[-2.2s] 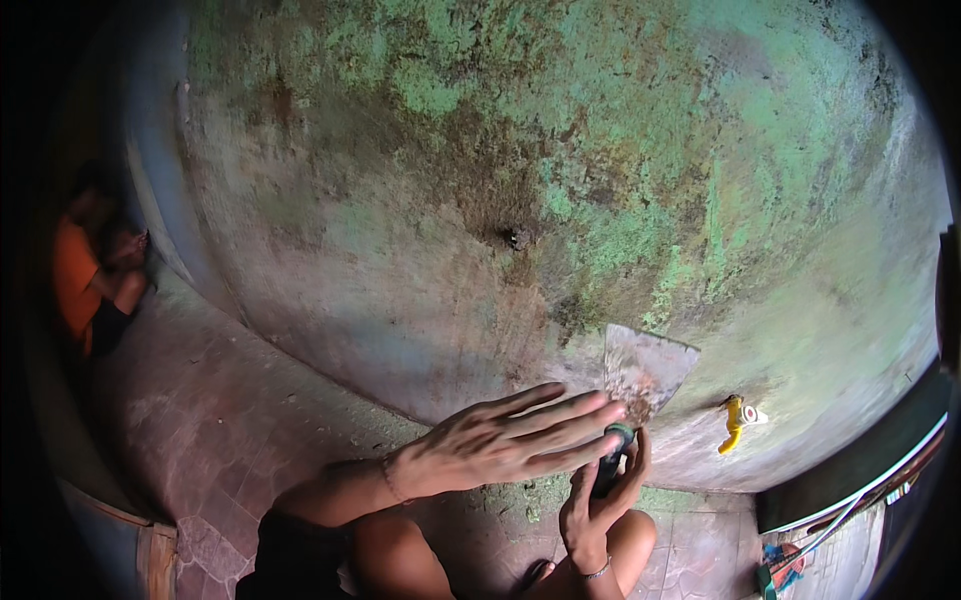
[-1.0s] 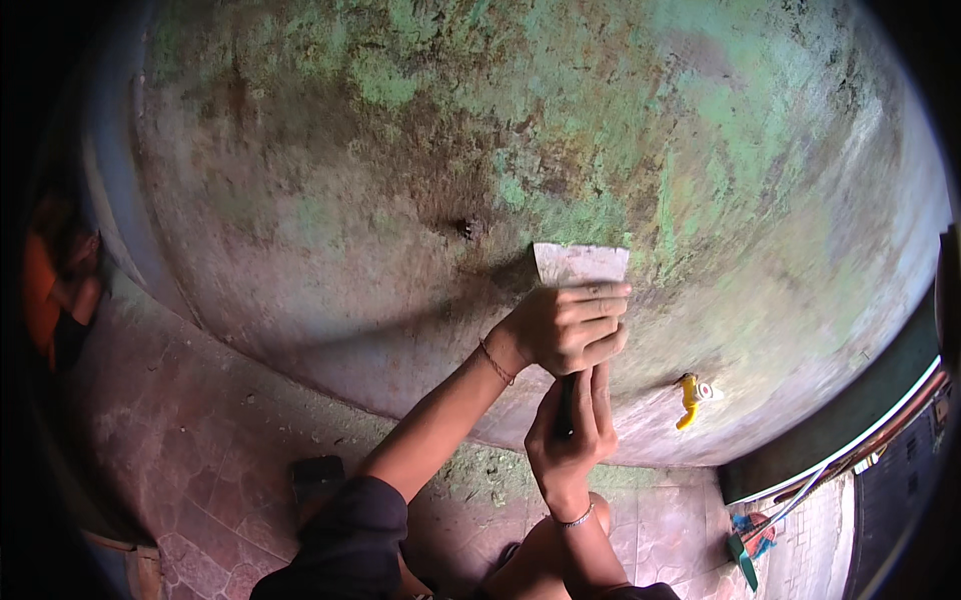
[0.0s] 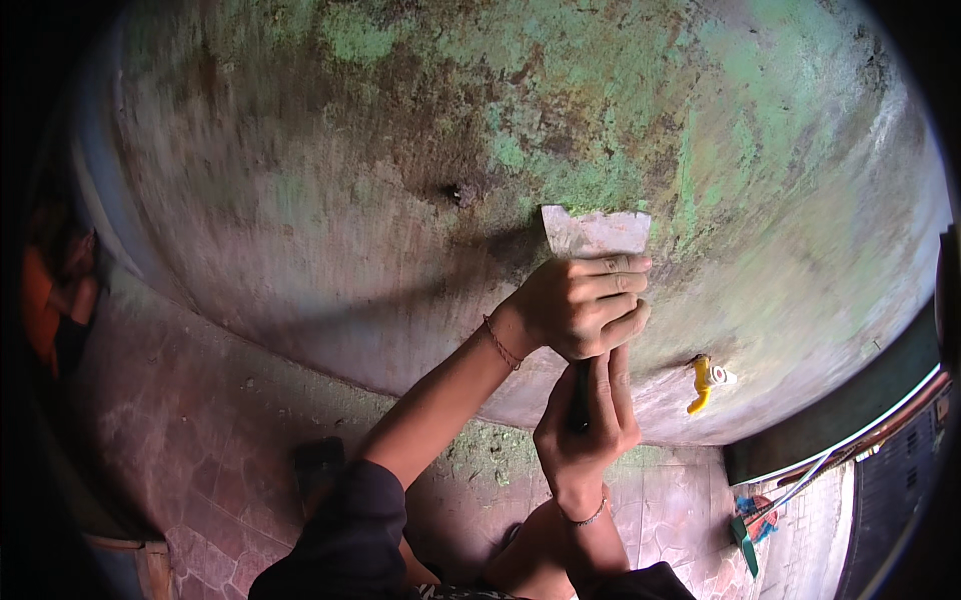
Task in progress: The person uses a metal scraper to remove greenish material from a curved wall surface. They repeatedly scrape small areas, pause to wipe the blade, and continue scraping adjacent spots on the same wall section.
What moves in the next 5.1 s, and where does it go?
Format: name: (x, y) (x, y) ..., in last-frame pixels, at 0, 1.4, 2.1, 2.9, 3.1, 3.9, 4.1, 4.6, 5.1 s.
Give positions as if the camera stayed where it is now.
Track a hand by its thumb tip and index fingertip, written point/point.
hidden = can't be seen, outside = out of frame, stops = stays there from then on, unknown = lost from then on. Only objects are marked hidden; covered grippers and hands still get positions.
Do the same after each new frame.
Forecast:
metal scraper with dark green handle: (595, 258) (601, 234) (620, 234) (594, 285) (593, 276) (596, 270) (596, 263) (599, 264) (608, 222)
left hand: (624, 327)/(632, 308) (638, 309)/(644, 288) (657, 301)/(668, 276) (629, 345)/(638, 328) (621, 340)/(630, 324) (623, 337)/(633, 319) (620, 329)/(634, 311) (625, 327)/(640, 306) (643, 294)/(657, 271)
right hand: (573, 373)/(599, 334) (585, 360)/(611, 316) (607, 355)/(632, 309) (581, 392)/(608, 353) (572, 389)/(600, 356) (569, 380)/(600, 346) (565, 375)/(597, 341) (576, 376)/(606, 335) (588, 355)/(620, 313)

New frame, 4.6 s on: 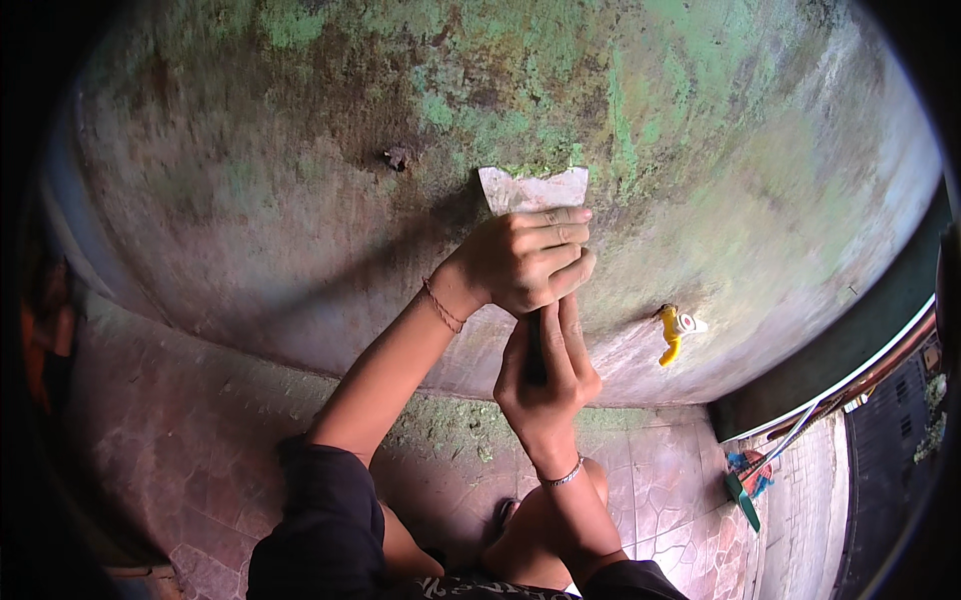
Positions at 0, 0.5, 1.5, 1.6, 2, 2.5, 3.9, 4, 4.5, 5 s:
metal scraper with dark green handle: (535, 214) (537, 172) (540, 240) (540, 236) (539, 220) (539, 219) (531, 216) (524, 221) (520, 189) (509, 175)
left hand: (570, 273)/(582, 251) (581, 238)/(592, 214) (568, 298)/(578, 282) (566, 295)/(576, 278) (561, 281)/(575, 265) (559, 281)/(574, 263) (558, 281)/(571, 261) (554, 284)/(570, 263) (552, 262)/(561, 239) (544, 250)/(558, 226)
right hand: (526, 325)/(547, 280) (534, 302)/(557, 255) (527, 342)/(556, 305) (523, 341)/(552, 304) (512, 331)/(545, 292) (512, 327)/(542, 291) (512, 332)/(540, 295) (512, 332)/(539, 292) (497, 323)/(525, 286) (493, 318)/(522, 276)

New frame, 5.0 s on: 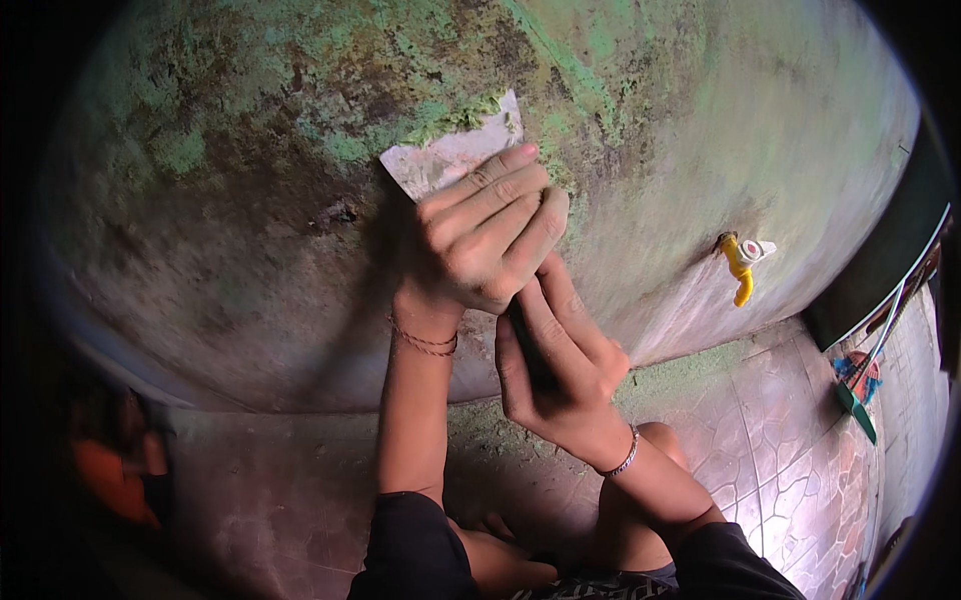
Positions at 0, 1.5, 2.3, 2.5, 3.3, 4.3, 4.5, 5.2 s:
metal scraper with dark green handle: (466, 171) (496, 214) (492, 215) (523, 228) (512, 205) (580, 311) (579, 312) (590, 300)
left hand: (544, 236)/(547, 204) (553, 277)/(558, 250) (550, 270)/(550, 244) (571, 275)/(578, 247) (570, 249)/(581, 221) (532, 436)/(528, 433) (544, 434)/(547, 426) (561, 440)/(565, 433)
right hand: (516, 333)/(525, 281) (522, 351)/(536, 307) (516, 351)/(528, 309) (531, 348)/(549, 304) (543, 332)/(555, 282) (648, 353)/(633, 329) (653, 358)/(640, 333) (667, 342)/(655, 313)

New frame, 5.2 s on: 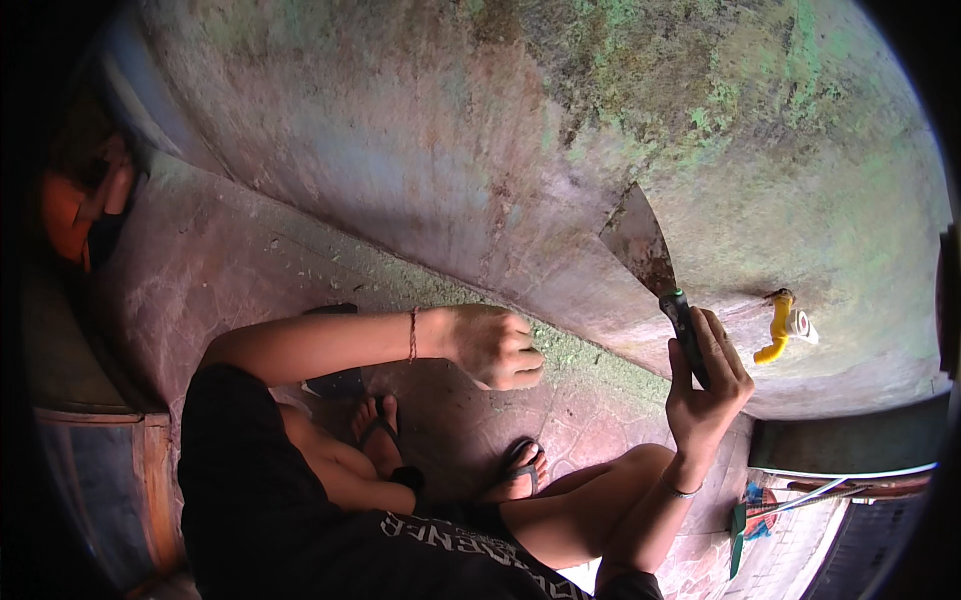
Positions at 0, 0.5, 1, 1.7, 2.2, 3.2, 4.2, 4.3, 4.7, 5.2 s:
metal scraper with dark green handle: (643, 249) (636, 269) (632, 280) (611, 295) (599, 294) (656, 259) (819, 243) (801, 236) (689, 190) (633, 171)
left hand: (515, 366)/(523, 361) (512, 322)/(583, 328) (503, 293)/(569, 316) (495, 245)/(553, 217) (499, 243)/(569, 218) (526, 314)/(516, 296) (644, 278)/(697, 257) (603, 289)/(654, 271) (611, 273)/(649, 275) (655, 238)/(655, 227)
right hand: (682, 342)/(695, 306) (687, 361)/(704, 328) (688, 372)/(701, 336) (675, 379)/(685, 345) (664, 375)/(677, 338) (697, 364)/(716, 329) (767, 359)/(794, 338) (751, 353)/(782, 331) (652, 321)/(685, 292) (574, 298)/(622, 271)

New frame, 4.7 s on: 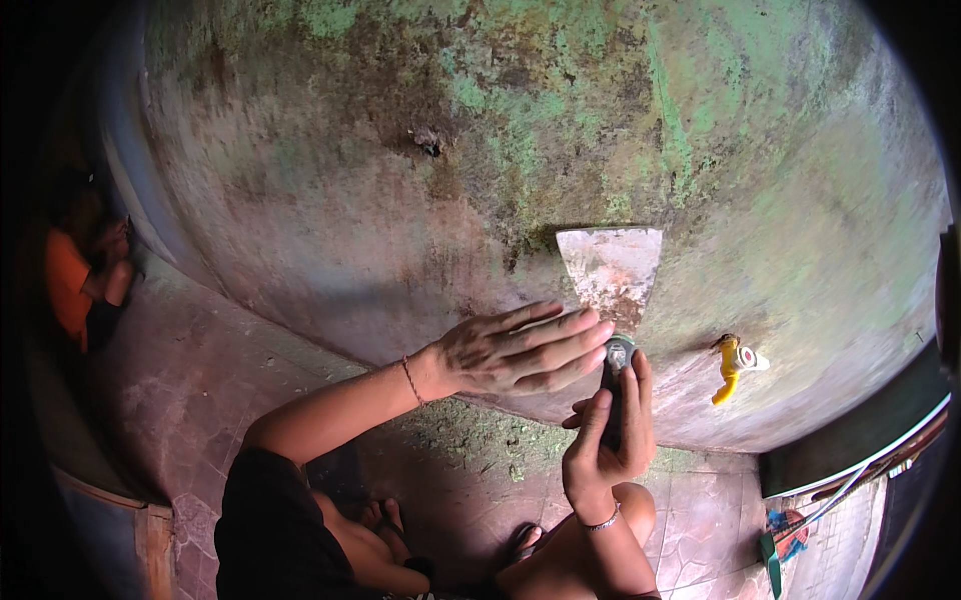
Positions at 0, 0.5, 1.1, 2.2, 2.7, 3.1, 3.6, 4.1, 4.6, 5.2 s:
metal scraper with dark green handle: (613, 282) (567, 278) (560, 274) (557, 270) (554, 266) (550, 265) (549, 262) (562, 247) (563, 241) (562, 249)
left hand: (562, 364)/(589, 359) (594, 328)/(592, 318) (582, 328)/(574, 319) (577, 327)/(566, 320) (573, 324)/(563, 319) (570, 320)/(561, 314) (573, 314)/(564, 312) (582, 306)/(572, 300) (586, 302)/(578, 294) (592, 304)/(579, 298)
right hand: (601, 394)/(624, 365) (536, 390)/(569, 360) (542, 376)/(557, 347) (539, 377)/(557, 347) (532, 378)/(551, 347) (528, 375)/(549, 343) (526, 375)/(550, 340) (535, 367)/(558, 330) (539, 363)/(561, 325) (541, 362)/(565, 326)

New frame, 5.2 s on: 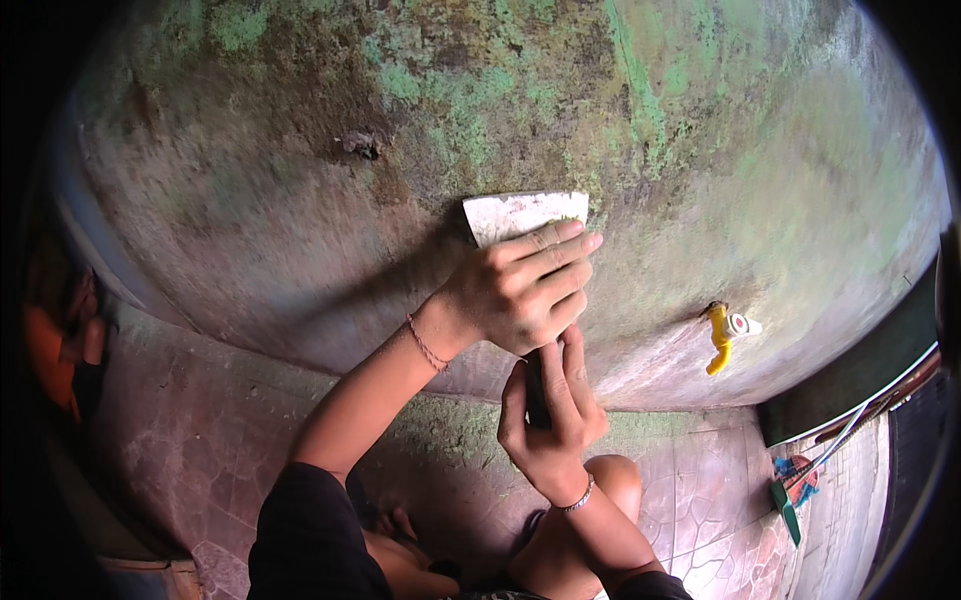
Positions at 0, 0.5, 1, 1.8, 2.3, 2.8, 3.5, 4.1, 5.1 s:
metal scraper with dark green handle: (529, 238) (536, 222) (534, 213) (532, 240) (527, 230) (529, 208) (548, 208) (561, 207) (589, 190)
left hand: (569, 293)/(553, 288) (578, 286)/(563, 281) (575, 285)/(565, 277) (575, 295)/(562, 290) (566, 290)/(559, 281) (570, 280)/(557, 276) (594, 271)/(582, 260) (602, 274)/(591, 259) (642, 252)/(630, 237)
right hand: (523, 362)/(543, 323) (530, 356)/(548, 317) (532, 358)/(554, 317) (527, 365)/(544, 329) (522, 361)/(537, 319) (528, 353)/(545, 309) (543, 340)/(567, 289) (552, 344)/(579, 295) (590, 319)/(623, 275)

